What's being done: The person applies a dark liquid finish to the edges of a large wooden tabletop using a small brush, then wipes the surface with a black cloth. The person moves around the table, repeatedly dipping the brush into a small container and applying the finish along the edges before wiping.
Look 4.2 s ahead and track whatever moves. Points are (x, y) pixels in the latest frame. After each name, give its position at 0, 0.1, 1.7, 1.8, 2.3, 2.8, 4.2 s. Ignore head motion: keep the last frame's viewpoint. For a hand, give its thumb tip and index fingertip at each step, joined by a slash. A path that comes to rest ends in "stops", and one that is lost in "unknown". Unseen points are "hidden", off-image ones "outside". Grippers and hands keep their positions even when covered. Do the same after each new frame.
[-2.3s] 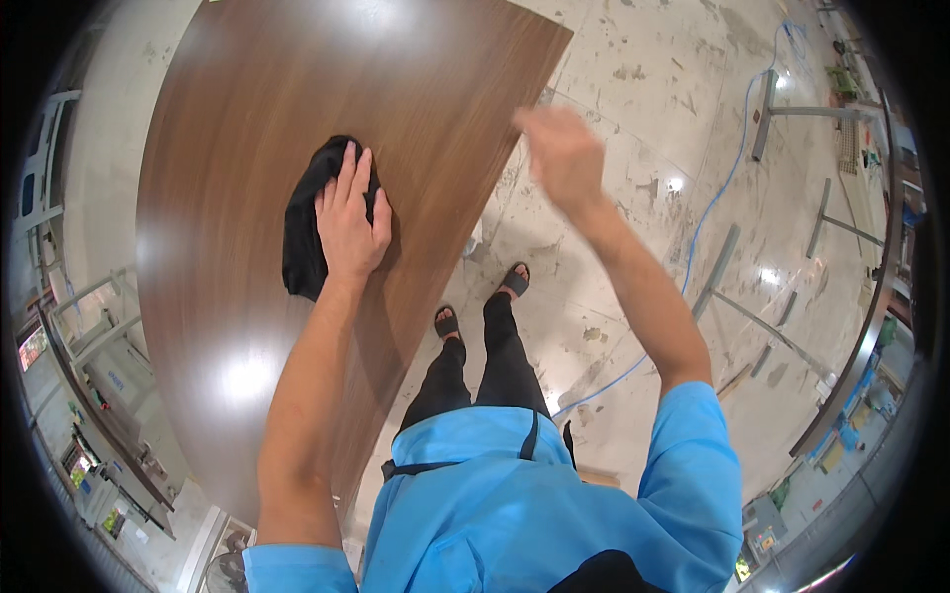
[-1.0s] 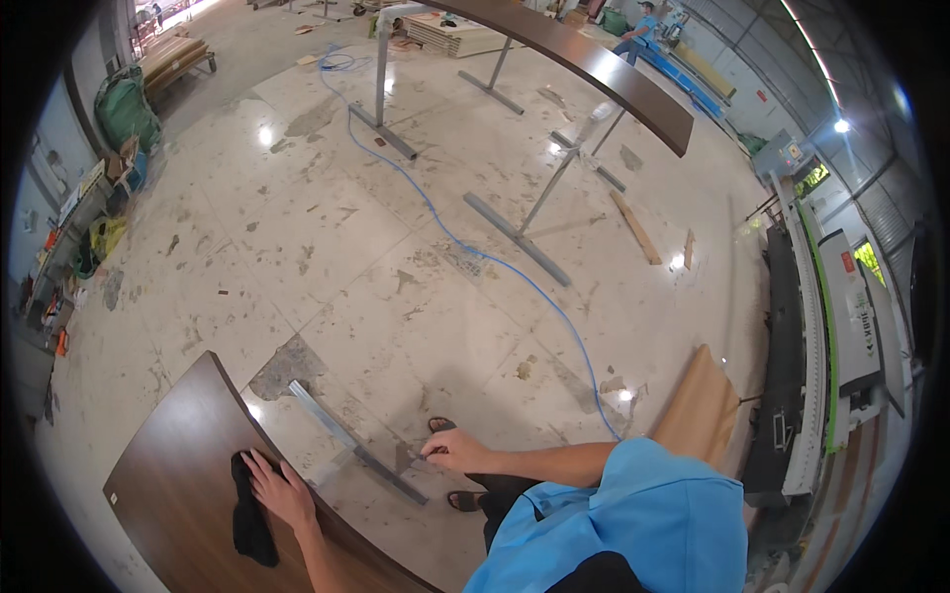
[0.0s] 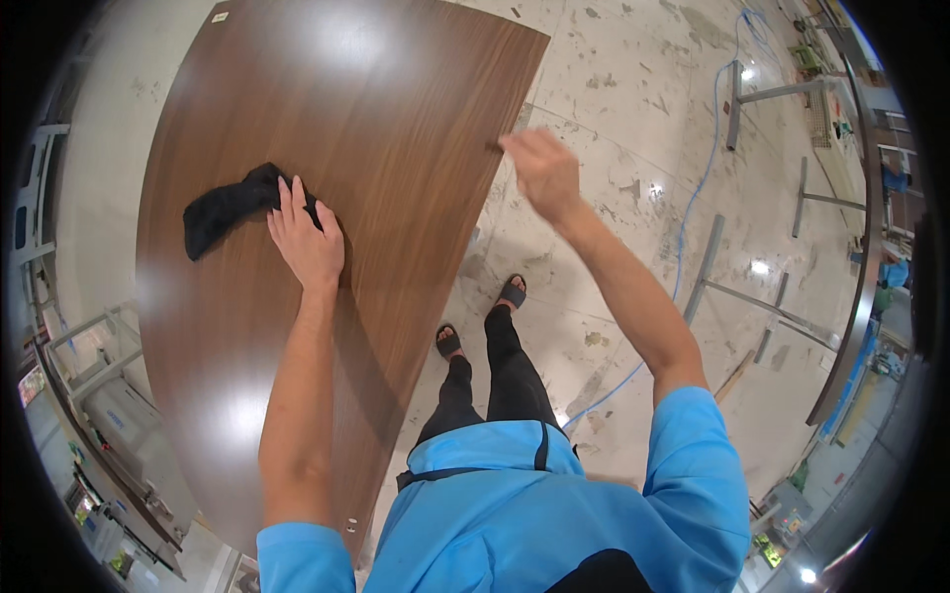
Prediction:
small flat metal blade: (497, 145) (492, 162) (504, 159) (493, 163) (467, 210) (449, 273) hidden
right hand: (521, 140)/(511, 129) (512, 166)/(501, 155) (510, 187)/(499, 176) (510, 181)/(497, 170) (492, 214)/(478, 203) (479, 261)/(461, 253) (434, 402)/(420, 393)

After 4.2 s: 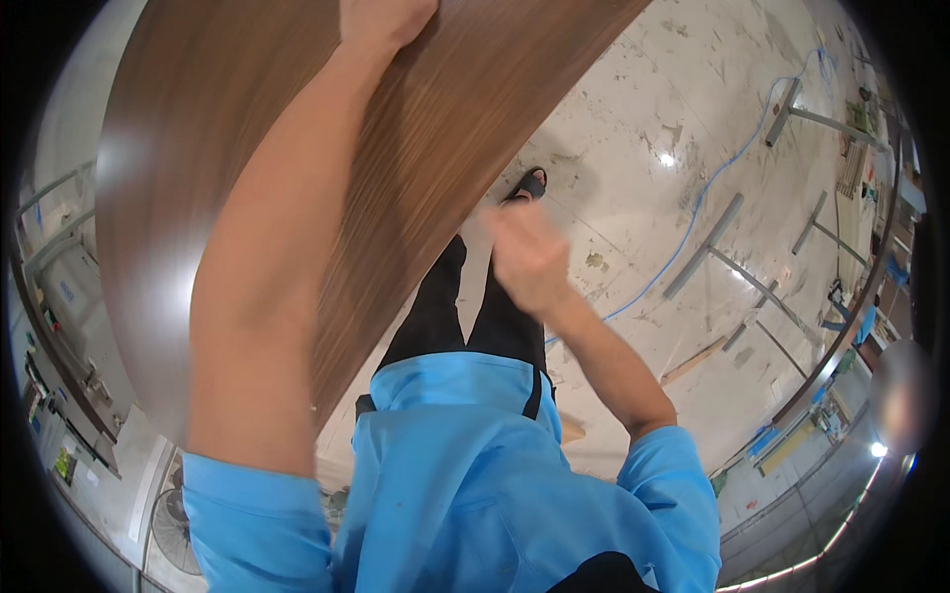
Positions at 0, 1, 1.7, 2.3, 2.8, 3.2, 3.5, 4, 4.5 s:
black cloth: hidden (373, 88) outside outside stops
small flat metal blade: hidden (629, 277) (672, 88) outside outside outside outside outside outside
left hand: outside (505, 140)/(499, 66) outside outside outside outside stops
right hand: (493, 229)/(484, 207) (629, 278)/(632, 271) (672, 99)/(673, 93) outside outside outside outside outside outside

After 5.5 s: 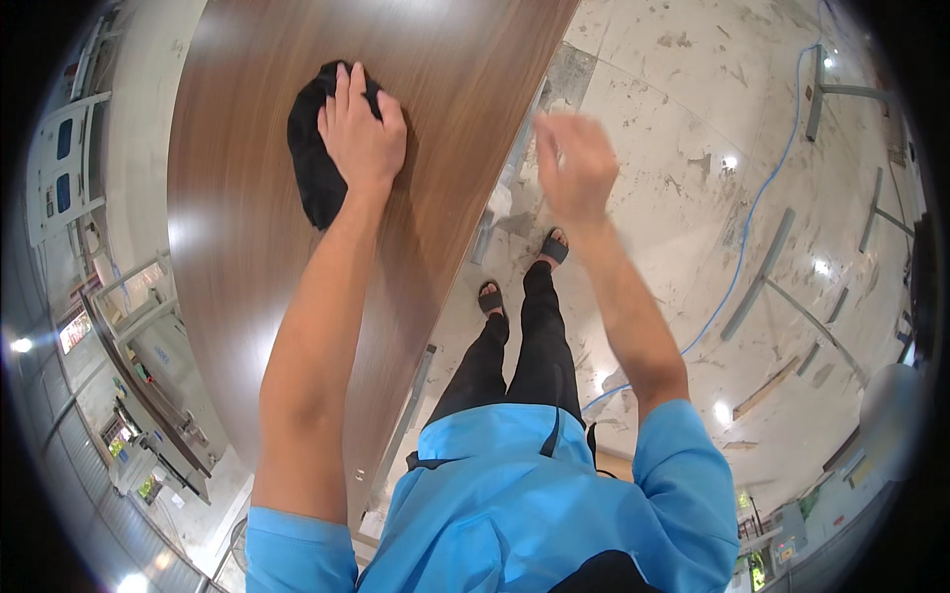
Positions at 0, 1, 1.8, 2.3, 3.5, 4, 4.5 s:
black cloth: (313, 145) (275, 385) (273, 376) (325, 374) (357, 290) outside (516, 86)
small flat metal blade: hidden hidden hidden (548, 410) (618, 424) (705, 291) (730, 213)
left hand: (382, 94)/(354, 65) (286, 354)/(264, 344) (283, 344)/(262, 334) (396, 396)/(374, 378) (433, 334)/(415, 301) outside (502, 194)/(484, 152)
right hand: (529, 139)/(520, 129) (449, 330)/(436, 323) (445, 356)/(437, 347) (541, 417)/(545, 406) (624, 420)/(626, 418) (704, 295)/(705, 293) (728, 212)/(726, 208)

